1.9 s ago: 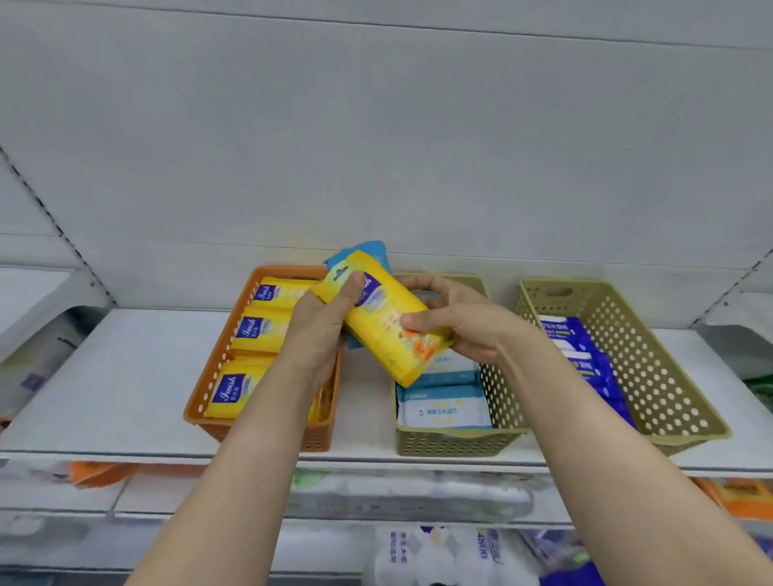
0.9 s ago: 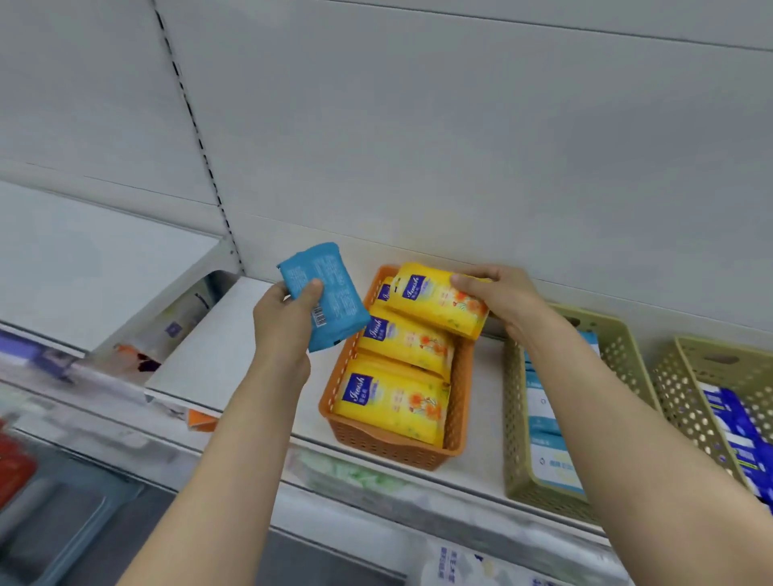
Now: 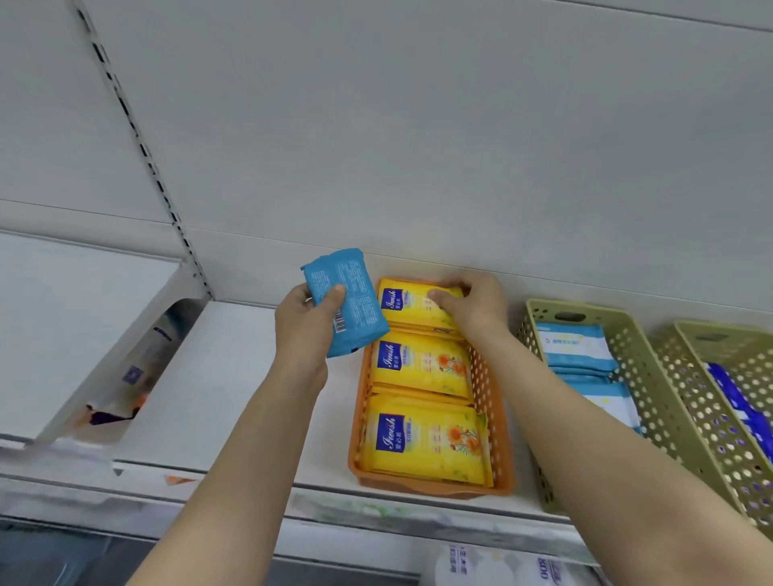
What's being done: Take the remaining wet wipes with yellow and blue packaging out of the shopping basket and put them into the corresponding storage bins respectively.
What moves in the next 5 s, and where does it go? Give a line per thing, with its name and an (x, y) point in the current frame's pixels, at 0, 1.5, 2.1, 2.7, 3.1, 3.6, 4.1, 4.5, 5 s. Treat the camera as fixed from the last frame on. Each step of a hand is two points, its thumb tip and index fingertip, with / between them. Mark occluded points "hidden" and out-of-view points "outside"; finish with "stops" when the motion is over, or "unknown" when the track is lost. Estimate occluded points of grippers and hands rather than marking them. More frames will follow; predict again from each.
blue wet wipes pack: (345, 301) (755, 366) (664, 439) (629, 423) (630, 423) (630, 423) (630, 423) (630, 423) hidden
left hand: (338, 284)/(331, 279) (650, 321)/(656, 330) (571, 367)/(573, 354) (560, 369)/(552, 348) (556, 370)/(552, 348) (557, 369)/(549, 346) (564, 350)/(532, 317) (373, 396)/(334, 335) outside
right hand: (431, 288)/(439, 283) (704, 331)/(683, 324) (617, 413)/(619, 390) (588, 405)/(588, 358) (556, 417)/(549, 372) (558, 375)/(559, 336) (590, 339)/(578, 316) (547, 309)/(529, 266) outside

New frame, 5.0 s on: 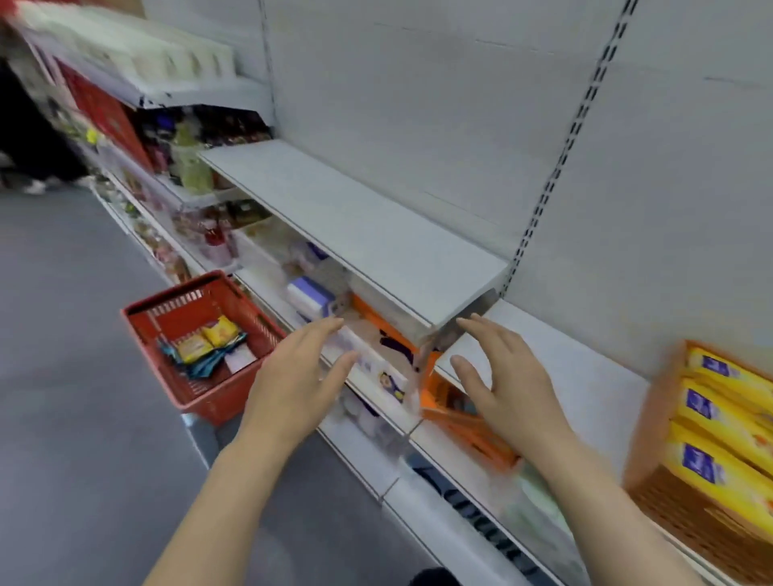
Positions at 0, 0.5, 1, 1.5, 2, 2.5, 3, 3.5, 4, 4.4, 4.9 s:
yellow wet wipes pack: (221, 331) (221, 331) (221, 331) (214, 327) (227, 347) (227, 355) (227, 313) (180, 257) (178, 260) (238, 354) (518, 437)
yellow wet wipes pack: (193, 348) (193, 348) (193, 348) (192, 347) (199, 357) (203, 375) (206, 332) (184, 279) (230, 296) (320, 366) (497, 388)
left hand: (354, 353)/(345, 320) (202, 253)/(200, 243) (175, 300)/(175, 300) (187, 328)/(189, 329) (199, 341)/(199, 332) (206, 351)/(201, 350) (206, 309)/(209, 309) (181, 269)/(181, 257) (216, 274)/(243, 274) (300, 364)/(333, 341) (478, 383)/(496, 347)
right hand: (456, 358)/(459, 323) (257, 245)/(265, 238) (210, 297)/(218, 300) (211, 329)/(236, 331) (226, 351)/(236, 355) (223, 362)/(234, 367) (229, 324)/(231, 328) (204, 273)/(203, 283) (218, 293)/(225, 299) (305, 400)/(314, 397) (572, 475)/(588, 488)

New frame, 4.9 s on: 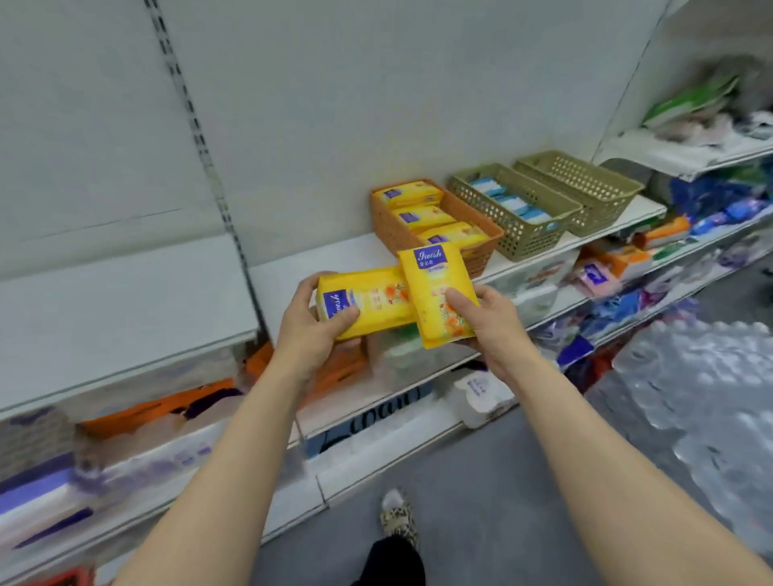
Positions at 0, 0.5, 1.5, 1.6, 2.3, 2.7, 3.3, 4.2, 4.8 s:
yellow wet wipes pack: (440, 294) (450, 200) (431, 207) stops
yellow wet wipes pack: (366, 302) (373, 176) (406, 180) (408, 183) (458, 180) (455, 222) stops
left hand: (358, 311)/(340, 278) (368, 188)/(346, 170) (395, 191)/(367, 178) (397, 194)/(369, 182) (435, 184)/(406, 173) (430, 214)/(420, 208) (433, 215)/(402, 195) (430, 216)/(413, 204) (436, 168)/(406, 146)
right hand: (446, 292)/(451, 291) (458, 193)/(464, 192) (427, 197)/(425, 180) (425, 207)/(414, 188) (447, 178)/(437, 173) (445, 219)/(444, 211) (441, 204)/(435, 183) (436, 211)/(431, 194) (448, 150)/(431, 132)

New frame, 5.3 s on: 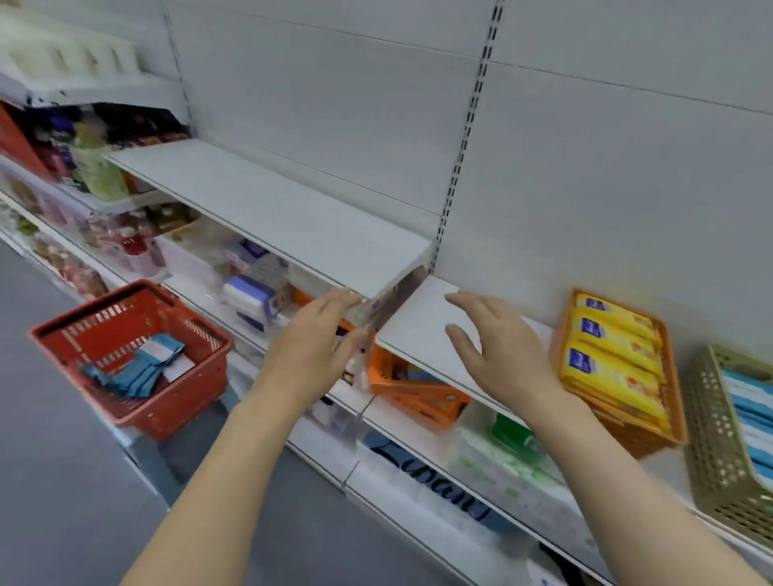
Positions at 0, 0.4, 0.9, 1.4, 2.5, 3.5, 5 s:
blue wet wipes pack: (159, 350) (159, 350) (159, 350) (159, 350) (153, 360) (117, 359) (317, 313)
blue wet wipes pack: hidden hidden hidden hidden hidden (145, 371) (350, 340)
blue wet wipes pack: hidden hidden hidden (124, 345) (134, 344) (131, 361) hidden
left hand: (361, 329)/(360, 294) (128, 303)/(131, 274) (98, 290)/(100, 276) (110, 345)/(115, 343) (132, 343)/(137, 351) (119, 350)/(122, 355) (322, 315)/(336, 313)
right hand: (452, 326)/(450, 295) (205, 294)/(215, 272) (152, 275)/(160, 269) (149, 340)/(165, 342) (150, 358)/(170, 361) (145, 357)/(151, 364) (328, 330)/(353, 334)

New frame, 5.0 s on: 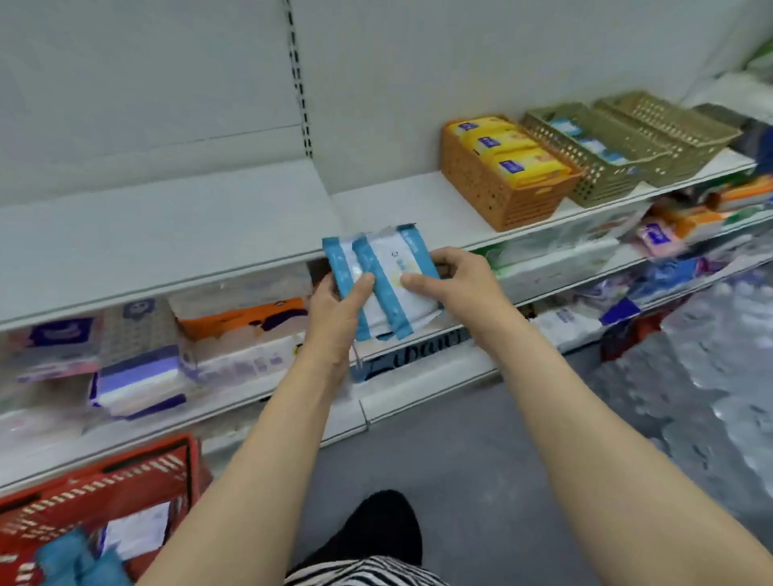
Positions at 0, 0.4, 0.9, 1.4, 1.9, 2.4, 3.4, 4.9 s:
blue wet wipes pack: (353, 284) (471, 131) (529, 80) (550, 100) (551, 99) (559, 97) (575, 151) (593, 139)
blue wet wipes pack: (400, 278) (518, 126) (564, 73) (585, 100) (553, 127) (564, 121) stops
blue wet wipes pack: hidden hidden hidden (577, 122) (576, 119) (577, 123) (569, 104) (623, 145)
left hand: (371, 277)/(364, 270) (497, 144)/(476, 137) (550, 87)/(527, 85) (565, 92)/(543, 94) (564, 90)/(544, 92) (573, 92)/(551, 91) (559, 99)/(550, 100) (594, 119)/(579, 109)
right hand: (403, 279)/(413, 266) (512, 131)/(519, 127) (561, 97)/(563, 84) (600, 92)/(597, 88) (561, 115)/(561, 100) (583, 78)/(563, 95) (577, 132)/(565, 128) (610, 140)/(611, 134)

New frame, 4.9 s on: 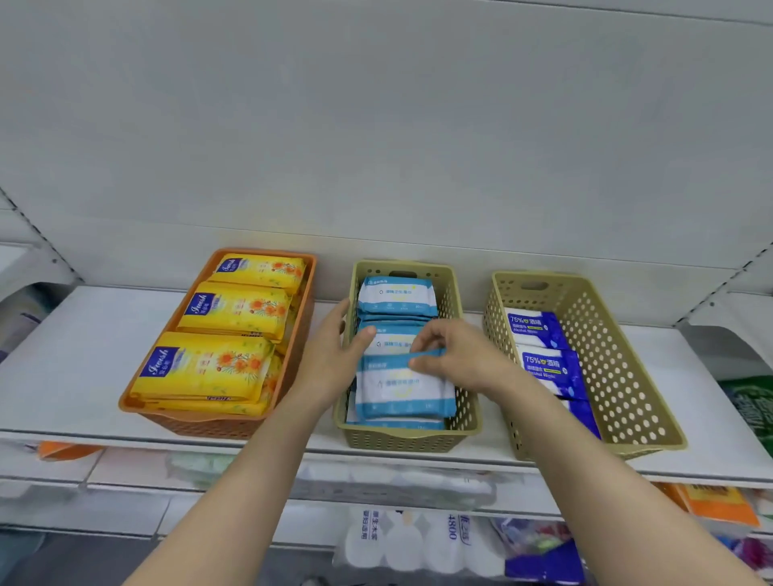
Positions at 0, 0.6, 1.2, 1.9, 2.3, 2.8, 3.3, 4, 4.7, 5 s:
blue wet wipes pack: (405, 385) (393, 403) (393, 403) (393, 403) hidden hidden hidden hidden hidden hidden
left hand: (373, 323)/(366, 296) (357, 327)/(359, 311) (344, 319)/(330, 289) outside outside outside outside outside outside outside
right hand: (408, 361)/(415, 352) (367, 342)/(383, 301) (383, 313)/(389, 292) outside outside outside outside outside outside outside

